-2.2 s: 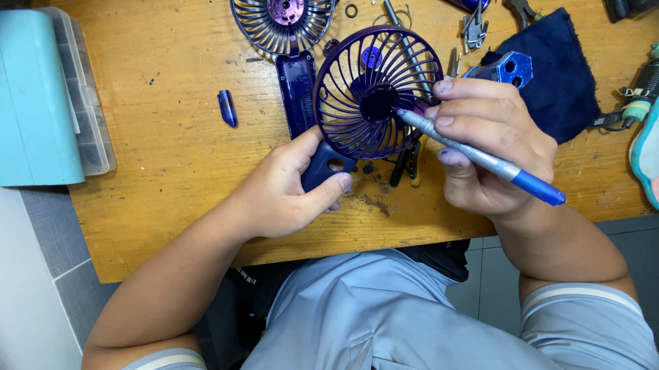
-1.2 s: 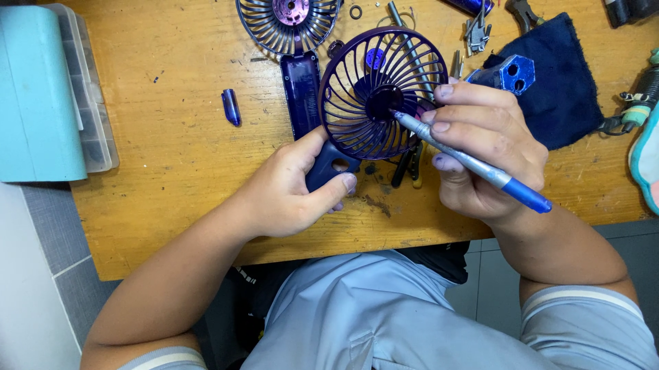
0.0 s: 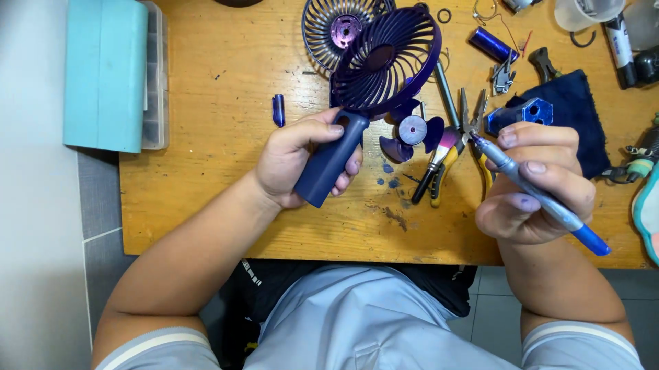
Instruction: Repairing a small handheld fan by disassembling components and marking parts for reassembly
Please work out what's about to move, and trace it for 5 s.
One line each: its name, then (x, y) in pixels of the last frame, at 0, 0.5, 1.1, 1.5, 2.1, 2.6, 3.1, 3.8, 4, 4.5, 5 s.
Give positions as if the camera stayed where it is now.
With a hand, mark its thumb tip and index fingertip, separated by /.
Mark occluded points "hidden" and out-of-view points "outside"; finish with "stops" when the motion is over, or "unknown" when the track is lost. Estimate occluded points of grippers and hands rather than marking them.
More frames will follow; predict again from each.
purple fan front grille housing with handle: (371, 87) (375, 85) (383, 85) (363, 69) (390, 75) (380, 75) (365, 95) (364, 109) (359, 100) (247, 59) (258, 46)
silver and blue marker: (540, 193) (519, 194) (565, 183) (577, 176) (561, 174) (558, 172) (515, 207) (498, 204) (501, 202) (524, 187) (469, 163)
left hand: (338, 132)/(353, 129) (348, 141)/(389, 121) (370, 162)/(375, 128) (328, 135)/(334, 80) (365, 136)/(362, 101) (368, 129)/(363, 96) (373, 140)/(374, 141) (336, 117)/(393, 123) (332, 107)/(361, 125) (225, 43)/(233, 82) (264, 74)/(226, 63)
right hand: (527, 195)/(530, 174) (503, 192)/(502, 169) (549, 180)/(554, 156) (569, 178)/(567, 150) (555, 178)/(554, 151) (562, 191)/(558, 162) (500, 206)/(500, 184) (478, 198)/(481, 181) (482, 196)/(481, 177) (502, 180)/(499, 158) (446, 160)/(442, 137)

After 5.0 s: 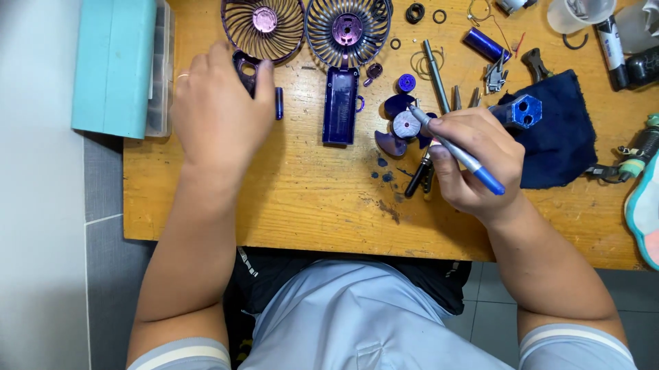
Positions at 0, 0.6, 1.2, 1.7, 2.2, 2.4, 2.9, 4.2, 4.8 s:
silver and blue marker: (457, 151) (493, 96) (551, 90) (429, 115) (426, 137) (465, 146) (485, 142) (456, 112) (455, 77)
blue marker cap: (278, 103) (278, 103) (278, 103) (278, 103) (301, 95) (313, 72) (386, 122) (454, 76) (452, 69)
left hand: (264, 65)/(228, 54) (379, 132)/(334, 95) (390, 169)/(364, 166) (384, 178)/(360, 157) (296, 112)/(282, 103) (309, 91)/(296, 76) (377, 127)/(387, 113) (385, 162)/(377, 152) (360, 117)/(318, 95)
right hand: (435, 148)/(432, 127) (481, 92)/(467, 86) (530, 77)/(544, 54) (430, 128)/(407, 105) (405, 142)/(402, 122) (447, 144)/(438, 116) (465, 141)/(451, 127) (461, 106)/(448, 92) (431, 108)/(431, 78)

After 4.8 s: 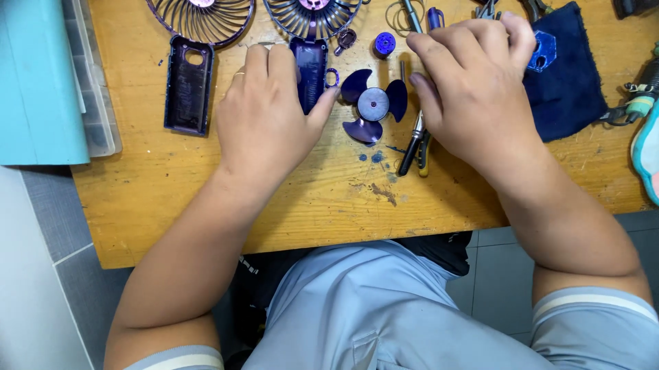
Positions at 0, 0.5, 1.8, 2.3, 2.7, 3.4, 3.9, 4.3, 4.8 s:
dark blue fan rear grille housing with handle: (310, 33) (291, 31) (358, 17) (397, 29) (404, 28) (380, 48) (419, 67) (423, 70) (432, 86)
small blue cylindrical motor: (384, 44) (380, 47) (436, 83) (473, 63) (460, 60) (442, 65) (446, 68) (452, 70) (451, 76)
left hand: (337, 92)/(282, 74) (321, 86)/(279, 69) (355, 97)/(347, 56) (373, 118)/(368, 79) (374, 120)/(378, 101) (364, 130)/(350, 54) (392, 164)/(386, 70) (394, 169)/(391, 74) (409, 194)/(401, 85)
right hand: (417, 71)/(414, 34) (380, 52)/(371, 27) (453, 94)/(435, 57) (481, 80)/(504, 32) (464, 85)/(478, 45) (443, 88)/(463, 57) (450, 86)/(465, 50) (454, 88)/(473, 50) (445, 91)/(455, 57)

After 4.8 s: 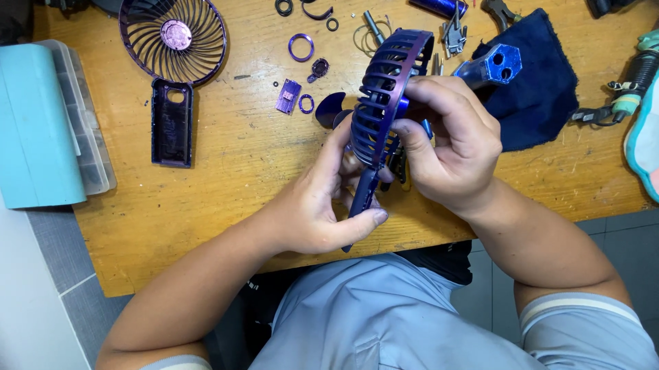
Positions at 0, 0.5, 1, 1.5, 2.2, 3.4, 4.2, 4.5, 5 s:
small blue cylindrical motor: (404, 105) (394, 102) (386, 100) (408, 96) (433, 92) (432, 94) (401, 107) (398, 112) (400, 116)
left hand: (381, 216)/(364, 113) (382, 224)/(367, 118) (375, 225)/(375, 127) (363, 223)/(370, 122) (359, 221)/(370, 125) (365, 221)/(372, 126) (376, 240)/(366, 115) (376, 242)/(368, 117) (376, 243)/(370, 120)
right hand: (400, 120)/(408, 86) (395, 117)/(400, 87) (392, 113)/(395, 80) (418, 105)/(408, 71) (452, 103)/(434, 59) (444, 106)/(442, 65) (405, 118)/(412, 90) (395, 120)/(402, 95) (395, 116)/(397, 96)

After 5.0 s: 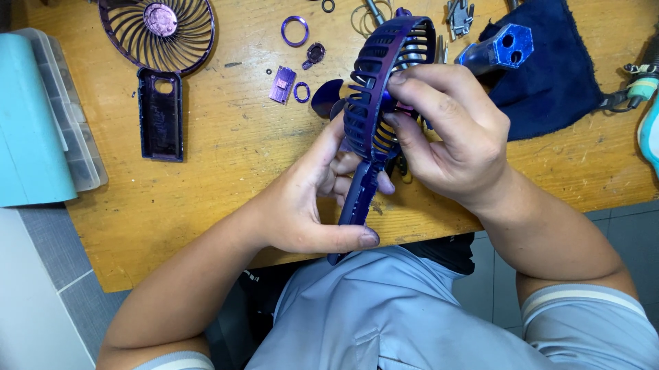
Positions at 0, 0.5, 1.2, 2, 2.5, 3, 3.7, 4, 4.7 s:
dark blue fan rear grille housing with handle: (373, 117) (375, 118) (400, 116) (388, 104) (351, 143) (211, 61) (229, 94) (286, 130) (298, 117)
small blue cylindrical motor: (399, 105) (396, 107) (392, 109) (393, 101) (304, 74) (200, 43) (222, 67) (290, 118) (298, 108)
grey metal screwdriver shaft: (375, 12) (375, 12) (375, 12) (375, 12) (375, 12) (375, 12) (382, 40) (375, 24) (537, 57)
left hand: (374, 241)/(368, 109) (378, 241)/(365, 105) (388, 200)/(365, 113) (379, 186)/(355, 102) (343, 156)/(351, 126) (178, 51)/(186, 5) (197, 71)/(219, 37) (273, 121)/(295, 97) (279, 112)/(297, 88)
right hand: (394, 105)/(397, 82) (393, 103)/(389, 90) (428, 104)/(426, 73) (441, 97)/(401, 63) (404, 146)/(377, 143) (430, 79)/(414, 62) (396, 71)/(400, 51) (393, 52)/(390, 16) (493, 66)/(528, 39)

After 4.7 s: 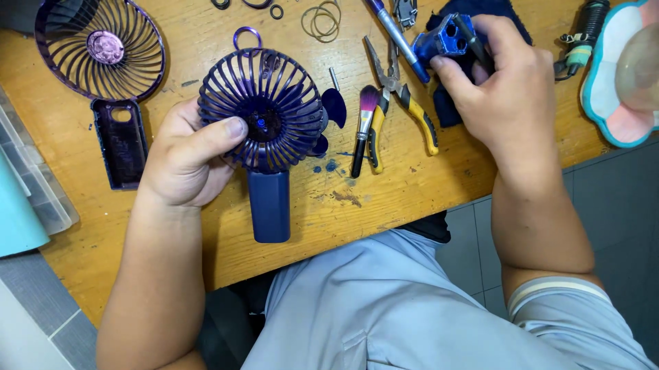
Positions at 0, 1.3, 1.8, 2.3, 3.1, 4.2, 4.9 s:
dark blue fan rear grille housing with handle: (263, 132) (293, 135) (289, 132) (288, 134) (282, 136) (272, 127) (280, 143)
small blue cylindrical motor: (261, 123) (290, 133) (287, 131) (289, 129) (282, 122) (282, 117) hidden
grey metal screwdriver shaft: (476, 45) hidden hidden hidden outside (349, 94) (332, 119)
blue hexagonal tool holder: (443, 41) hidden hidden hidden outside outside outside
small metal screwdriver bit: (335, 79) (335, 79) (335, 79) (335, 79) hidden hidden (311, 126)
left hand: (243, 130)/(257, 103) (269, 143)/(281, 114) (268, 141)/(281, 113) (270, 139)/(283, 113) (268, 136)/(273, 108) (275, 129)/(213, 61) (293, 140)/(294, 122)

